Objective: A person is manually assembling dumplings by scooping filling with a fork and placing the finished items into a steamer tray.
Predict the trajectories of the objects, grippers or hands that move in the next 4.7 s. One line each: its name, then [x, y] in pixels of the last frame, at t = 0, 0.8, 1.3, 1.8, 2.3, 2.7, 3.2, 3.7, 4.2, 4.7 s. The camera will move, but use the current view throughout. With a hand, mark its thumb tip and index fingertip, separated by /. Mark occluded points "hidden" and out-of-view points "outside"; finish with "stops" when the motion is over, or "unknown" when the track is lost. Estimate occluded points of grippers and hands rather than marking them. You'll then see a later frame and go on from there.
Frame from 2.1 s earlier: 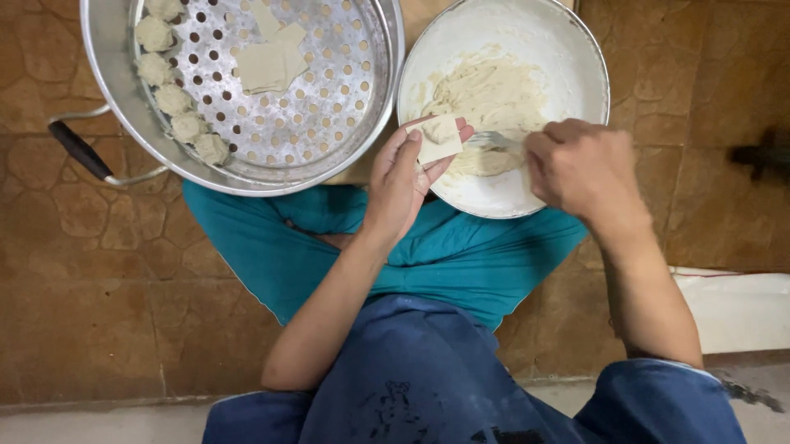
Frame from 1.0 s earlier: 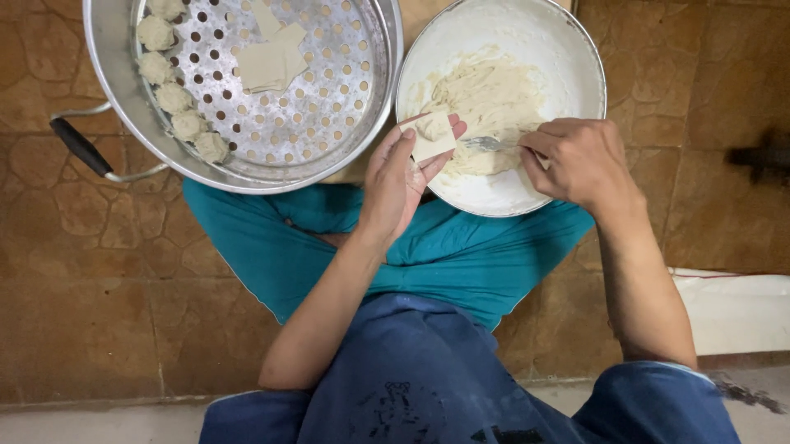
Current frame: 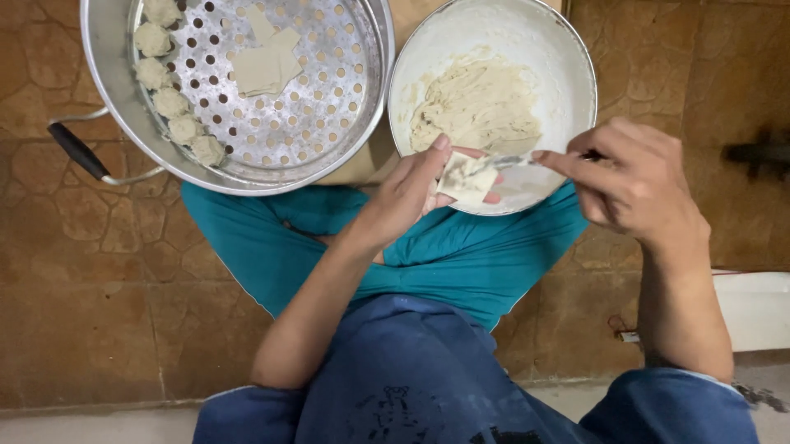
metal fork with black handle: [528, 159] [530, 170] [533, 172] [539, 182] [562, 177] [531, 187] [532, 183] [568, 142] [509, 156] [493, 166]
square dumpling wrapper with filling: [467, 178] [469, 192] [472, 191] [468, 217] [460, 201] [456, 182] [451, 180] [434, 147] stops
left hand: [443, 141]/[484, 158] [447, 182]/[472, 179] [445, 197]/[462, 199] [446, 203]/[467, 201] [435, 185]/[460, 183] [434, 185]/[460, 174] [430, 177]/[456, 167] [416, 144]/[439, 132] [408, 147]/[427, 128] [418, 141]/[432, 122]
right hand: [583, 162]/[542, 155] [572, 179]/[530, 165] [574, 187]/[534, 168] [581, 187]/[543, 172] [598, 178]/[573, 163] [581, 188]/[542, 167] [581, 188]/[543, 164] [610, 160]/[600, 148] [529, 163]/[536, 169] [508, 160]/[511, 168]

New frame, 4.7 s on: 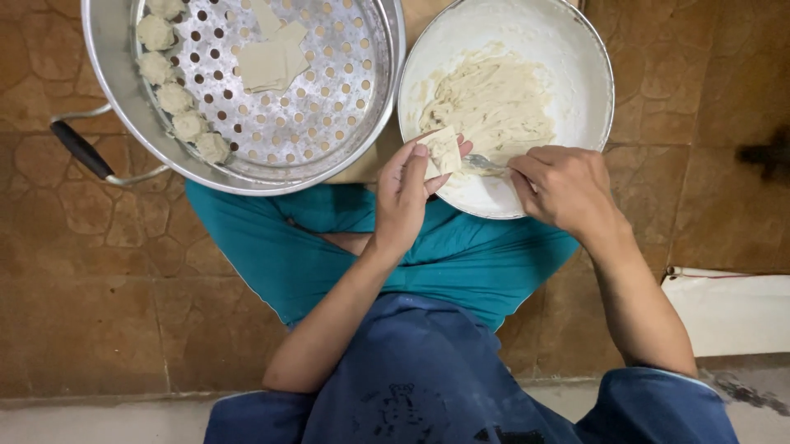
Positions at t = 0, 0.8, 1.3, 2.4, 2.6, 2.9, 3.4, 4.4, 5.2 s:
metal fork with black handle: [504, 170] [542, 147] [494, 163] [538, 160] [540, 163] [538, 162] [555, 184] [554, 176] [558, 189]
square dumpling wrapper with filling: [439, 153] [441, 150] [440, 150] [471, 173] [477, 172] [472, 164] [481, 199] [485, 198] [482, 213]
left hand: [430, 146]/[443, 125] [424, 149]/[443, 128] [422, 145]/[445, 123] [451, 143]/[477, 155] [459, 148]/[488, 143] [450, 176]/[471, 155] [457, 190]/[467, 208] [454, 212]/[479, 196] [458, 206]/[496, 191]
right hand: [520, 165]/[522, 173] [567, 149]/[568, 150] [510, 159]/[517, 167] [598, 173]/[562, 159] [600, 174]/[559, 161] [590, 183]/[557, 168] [610, 184]/[564, 169] [597, 192]/[561, 174] [603, 198]/[565, 181]

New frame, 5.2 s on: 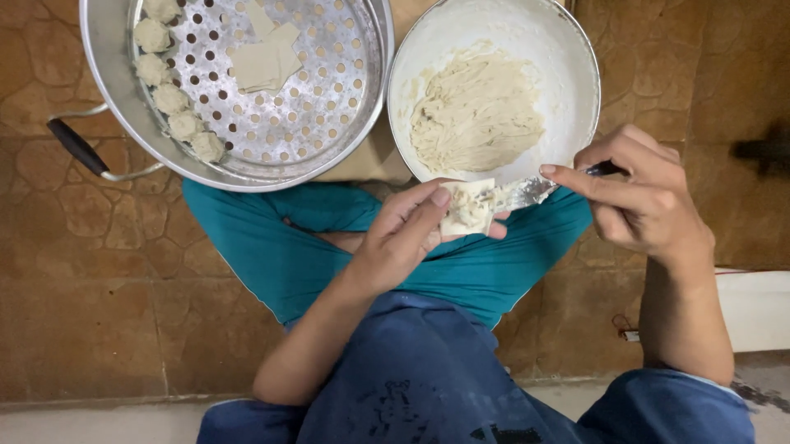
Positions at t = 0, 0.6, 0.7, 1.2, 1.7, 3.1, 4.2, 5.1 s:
metal fork with black handle: [546, 184] [545, 192] [544, 192] [562, 185] [541, 194] [512, 213] [503, 211] [503, 212]
square dumpling wrapper with filling: [468, 207] [458, 220] [456, 222] [447, 188] [442, 187] [421, 208] [412, 204] [400, 207]
left hand: [443, 201]/[482, 185] [444, 199]/[484, 199] [443, 202]/[480, 200] [425, 173]/[468, 155] [419, 177]/[468, 143] [411, 189]/[436, 125] [404, 164]/[438, 125] [396, 168]/[424, 136]
right hand: [590, 192]/[552, 175] [601, 187]/[557, 176] [598, 195]/[559, 176] [608, 193]/[577, 177] [585, 208]/[554, 181] [562, 208]/[522, 193] [551, 202]/[511, 191] [561, 216]/[515, 192]

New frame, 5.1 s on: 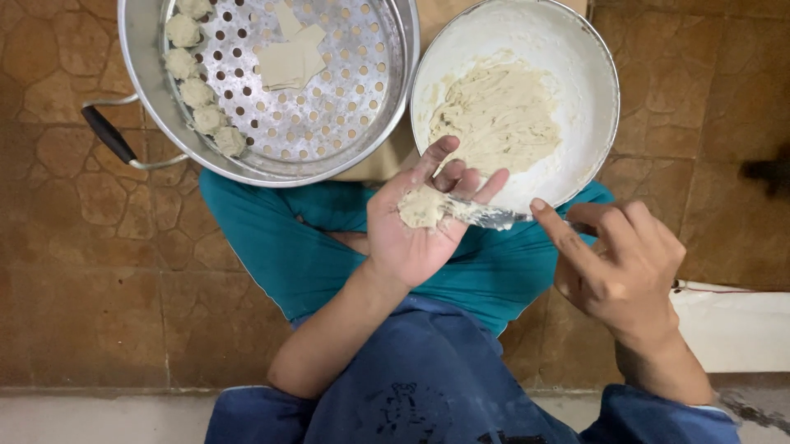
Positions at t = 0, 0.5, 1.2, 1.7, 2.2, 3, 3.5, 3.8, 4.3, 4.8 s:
metal fork with black handle: [521, 218] [505, 235] [519, 219] [562, 194] [551, 170] [511, 179] [524, 173] [531, 176] [486, 199] [492, 205]
square dumpling wrapper with filling: [422, 207] [425, 211] [422, 210] [422, 201] [414, 193] [405, 191] [397, 187] [403, 187] [410, 199] [412, 203]
left hand: [420, 169]/[449, 139] [406, 159]/[434, 142] [408, 152]/[460, 141] [387, 143]/[442, 131] [387, 140]/[429, 127] [378, 141]/[417, 126] [367, 140]/[406, 121] [376, 141]/[414, 122] [391, 151]/[429, 131] [395, 159]/[429, 137]
right hand: [579, 225]/[535, 199] [554, 247]/[516, 217] [566, 228]/[533, 203] [618, 217]/[594, 202] [582, 176]/[585, 185] [532, 178]/[529, 175] [547, 174]/[539, 169] [571, 189]/[544, 175] [536, 208]/[492, 187] [544, 210]/[502, 193]

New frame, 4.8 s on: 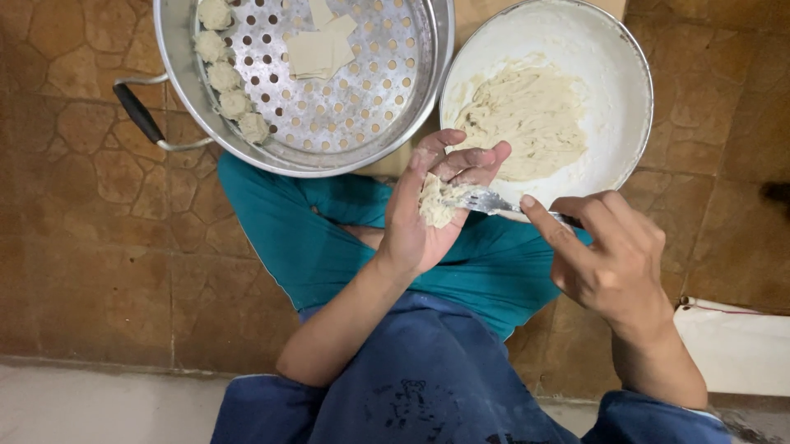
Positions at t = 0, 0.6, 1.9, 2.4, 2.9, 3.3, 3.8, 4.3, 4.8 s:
metal fork with black handle: [513, 208] [510, 212] [515, 221] [509, 221] [514, 223] [522, 223] [539, 225] [554, 224] [543, 227]
square dumpling wrapper with filling: [437, 201] [434, 204] [439, 211] [434, 213] [439, 213] [431, 216] [440, 204] [437, 207] [446, 211]
left hand: [423, 156]/[460, 136] [428, 160]/[451, 137] [423, 164]/[454, 141] [421, 170]/[461, 143] [417, 160]/[452, 145] [377, 161]/[460, 124] [435, 169]/[471, 120] [443, 176]/[457, 131] [424, 154]/[489, 132]
right hand: [567, 217]/[526, 197] [563, 228]/[523, 202] [569, 236]/[528, 215] [560, 245]/[521, 215] [567, 241]/[529, 215] [573, 244]/[535, 218] [585, 238]/[552, 222] [597, 245]/[570, 223] [595, 233]/[560, 223]

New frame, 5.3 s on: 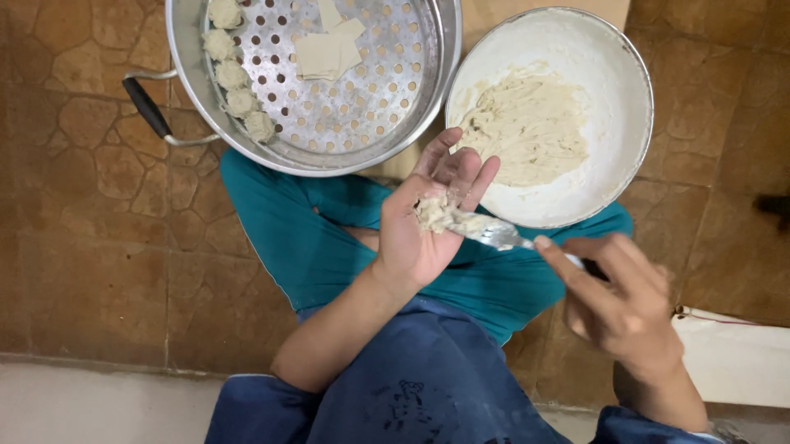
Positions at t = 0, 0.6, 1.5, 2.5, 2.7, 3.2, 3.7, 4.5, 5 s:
metal fork with black handle: [526, 243] [542, 239] [533, 242] [530, 240] [524, 235] [532, 236] [582, 212] [519, 174] [529, 171]
square dumpling wrapper with filling: [434, 212] [443, 215] [433, 214] [435, 215] [435, 212] [431, 207] [426, 192] [420, 186] [417, 186]
left hand: [443, 185]/[456, 132] [450, 174]/[471, 132] [410, 159]/[459, 131] [426, 150]/[482, 126] [451, 176]/[477, 127] [425, 162]/[454, 121] [397, 139]/[452, 116] [374, 134]/[440, 119] [366, 132]/[441, 116]
right hand: [575, 267]/[542, 238] [595, 257]/[561, 237] [584, 264]/[554, 239] [588, 244]/[551, 236] [573, 244]/[541, 230] [589, 252]/[551, 232] [632, 243]/[612, 224] [539, 174]/[548, 189] [551, 179]/[548, 172]

